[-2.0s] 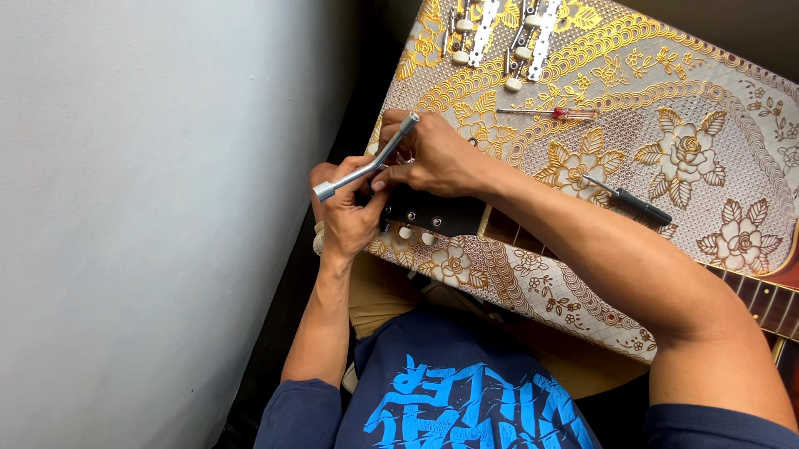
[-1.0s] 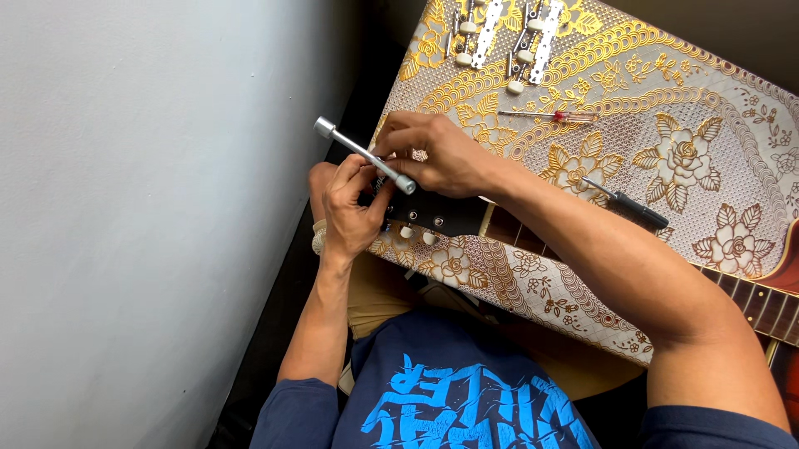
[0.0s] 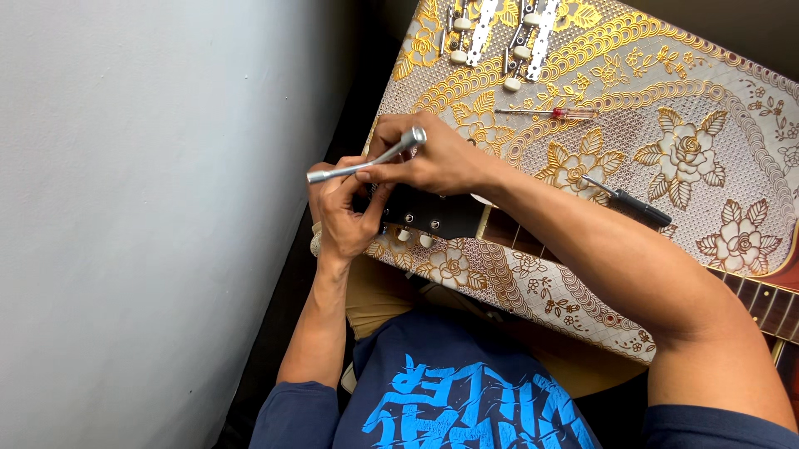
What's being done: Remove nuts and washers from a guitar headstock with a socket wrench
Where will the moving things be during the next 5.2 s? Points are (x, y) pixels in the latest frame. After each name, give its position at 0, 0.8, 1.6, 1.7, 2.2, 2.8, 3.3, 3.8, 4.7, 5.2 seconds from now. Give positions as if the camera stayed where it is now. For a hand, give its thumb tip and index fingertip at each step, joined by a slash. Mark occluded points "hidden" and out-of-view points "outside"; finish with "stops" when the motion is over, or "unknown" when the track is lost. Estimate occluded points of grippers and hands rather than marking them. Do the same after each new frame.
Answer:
left hand: (393, 176)/(384, 183) (393, 179)/(384, 173) (391, 176)/(395, 174) (392, 176)/(394, 175) (375, 181)/(390, 169) (378, 180)/(388, 170) (377, 180)/(375, 188) (380, 183)/(382, 171) (381, 187)/(382, 167) (382, 182)/(377, 162)
right hand: (365, 177)/(373, 172) (374, 183)/(384, 174) (401, 149)/(349, 172) (403, 154)/(352, 174) (379, 155)/(354, 167) (364, 164)/(351, 155) (379, 148)/(370, 160) (373, 162)/(355, 170) (382, 152)/(353, 167) (369, 159)/(365, 170)

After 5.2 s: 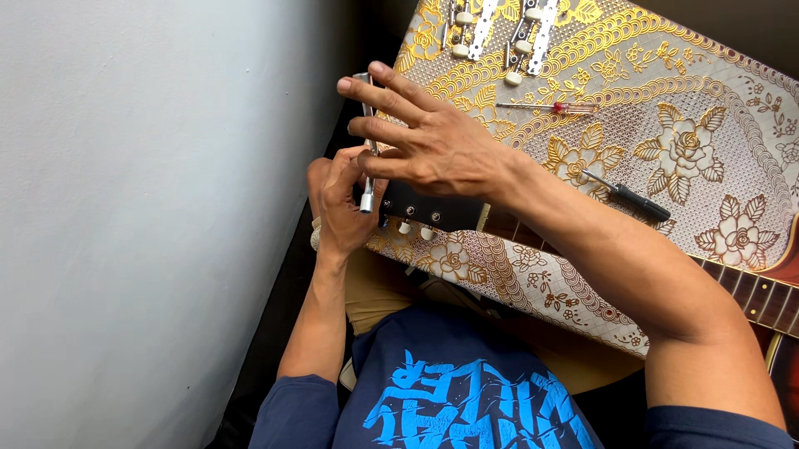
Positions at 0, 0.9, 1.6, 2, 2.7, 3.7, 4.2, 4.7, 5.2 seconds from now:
silver Y-shaped socket wrench: (372, 150) (373, 153) (377, 156) (372, 153) (373, 156) (390, 159) (398, 164) stops
left hand: (383, 172)/(378, 152) (385, 177)/(380, 175) (386, 175)/(380, 163) (381, 175)/(381, 158) (383, 176)/(383, 170) (390, 177)/(391, 165) (390, 173)/(392, 167) (395, 173)/(391, 167) (416, 174)/(412, 177)
right hand: (371, 145)/(366, 157) (375, 154)/(344, 159) (380, 150)/(360, 159) (363, 157)/(356, 160) (396, 153)/(360, 170) (405, 178)/(384, 182) (412, 183)/(394, 182) (413, 173)/(393, 174) (422, 176)/(407, 173)

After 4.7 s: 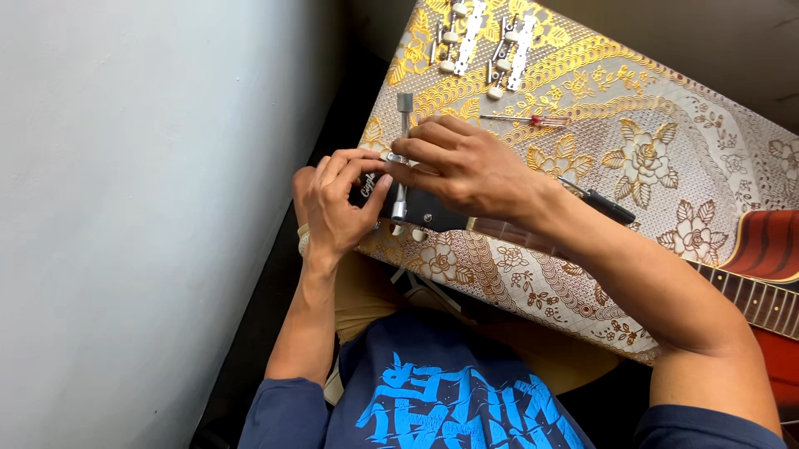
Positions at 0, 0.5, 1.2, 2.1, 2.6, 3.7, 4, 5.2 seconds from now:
left hand: (390, 173)/(386, 168) (410, 174)/(406, 177) (413, 183)/(402, 168) (415, 186)/(405, 171) (408, 183)/(401, 173) (408, 182)/(403, 177) (397, 179)/(390, 173) (411, 181)/(407, 179)
right hand: (413, 169)/(392, 171) (419, 174)/(404, 171) (399, 179)/(409, 173) (394, 180)/(400, 174) (393, 182)/(402, 171) (391, 181)/(405, 175) (392, 178)/(404, 177) (416, 163)/(391, 164)

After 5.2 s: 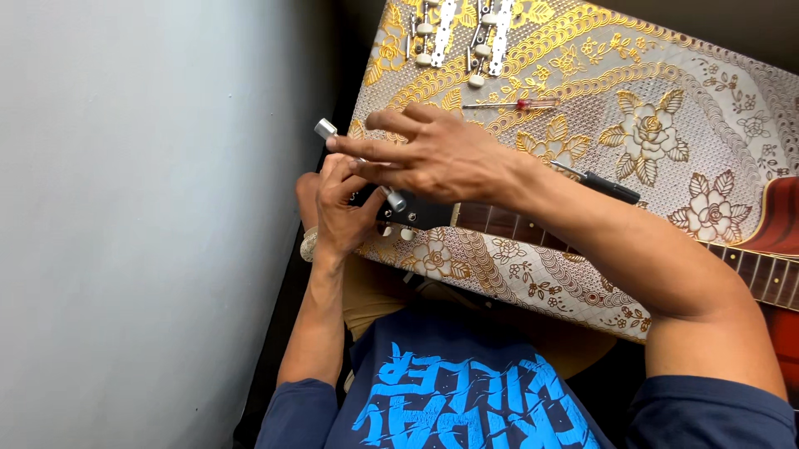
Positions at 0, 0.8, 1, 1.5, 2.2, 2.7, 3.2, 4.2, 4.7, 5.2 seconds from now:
silver Y-shaped socket wrench: (366, 168) (371, 174) (373, 173) (372, 164) (365, 157) (367, 174) (367, 174) (369, 177) (372, 170) (394, 169)
left hand: (392, 180)/(388, 178) (392, 184)/(386, 170) (394, 179)/(382, 183) (396, 179)/(394, 170) (388, 179)/(390, 170) (387, 178)/(390, 184) (386, 181)/(386, 189) (384, 179)/(381, 194) (381, 175)/(383, 177) (392, 186)/(386, 176)
right hand: (385, 164)/(360, 168) (368, 168)/(362, 165) (358, 172)/(369, 170) (403, 151)/(371, 119) (371, 167)/(364, 168) (383, 176)/(363, 171) (382, 173)/(378, 170) (366, 170)/(377, 171) (360, 174)/(377, 162) (389, 174)/(398, 170)

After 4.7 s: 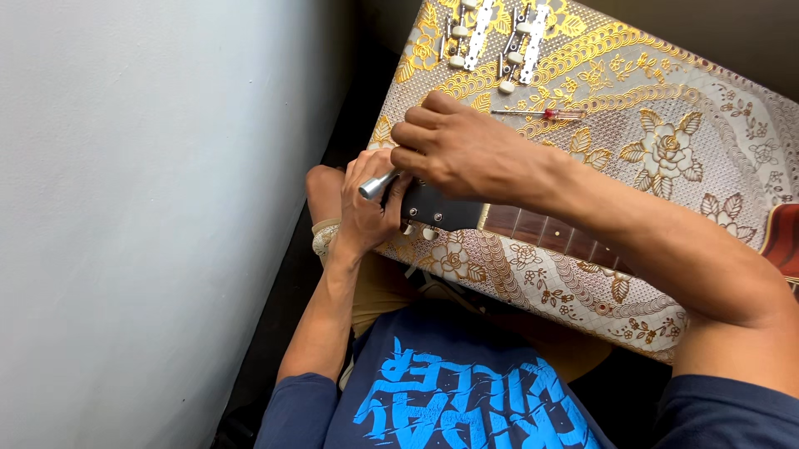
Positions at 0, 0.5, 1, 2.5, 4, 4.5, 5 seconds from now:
silver Y-shaped socket wrench: (406, 166) (430, 167) (429, 180) (433, 176) stops
left hand: (409, 172)/(410, 174) (420, 183)/(416, 173) (418, 182)/(417, 176) (446, 189)/(437, 180) (451, 194)/(437, 181) (448, 188)/(434, 182) (443, 187)/(447, 183)
right hand: (394, 169)/(411, 158) (425, 171)/(433, 168) (448, 182)/(411, 182) (424, 193)/(445, 181) (426, 192)/(435, 184) (428, 193)/(437, 187) (443, 174)/(426, 175)

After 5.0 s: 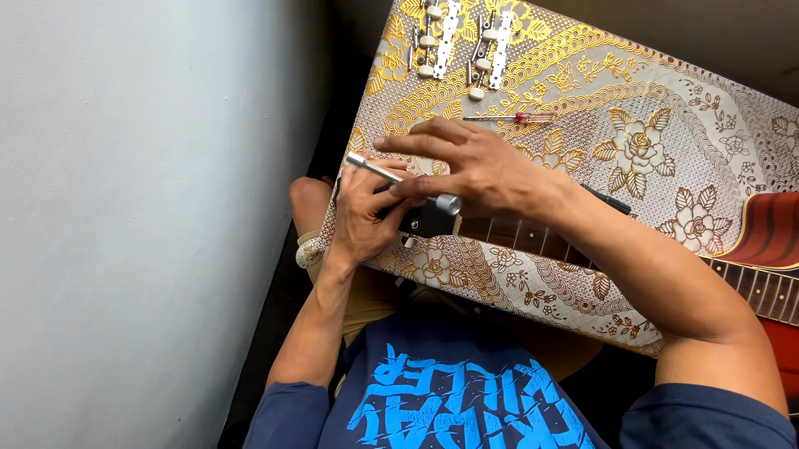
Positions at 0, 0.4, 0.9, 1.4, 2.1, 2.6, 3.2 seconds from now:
silver Y-shaped socket wrench: (403, 183) (404, 190) (409, 188) (408, 196) (419, 179) (453, 144) (450, 141)
left hand: (419, 197)/(423, 192) (407, 194)/(412, 195) (403, 193)/(409, 195) (405, 198)/(412, 195) (402, 199)/(407, 190) (411, 198)/(417, 187) (423, 196)/(430, 181)
right hand: (414, 186)/(398, 187) (430, 188)/(394, 192) (390, 188)/(398, 180) (410, 202)/(418, 199) (420, 182)/(411, 177) (461, 133)/(453, 144) (457, 143)/(450, 146)

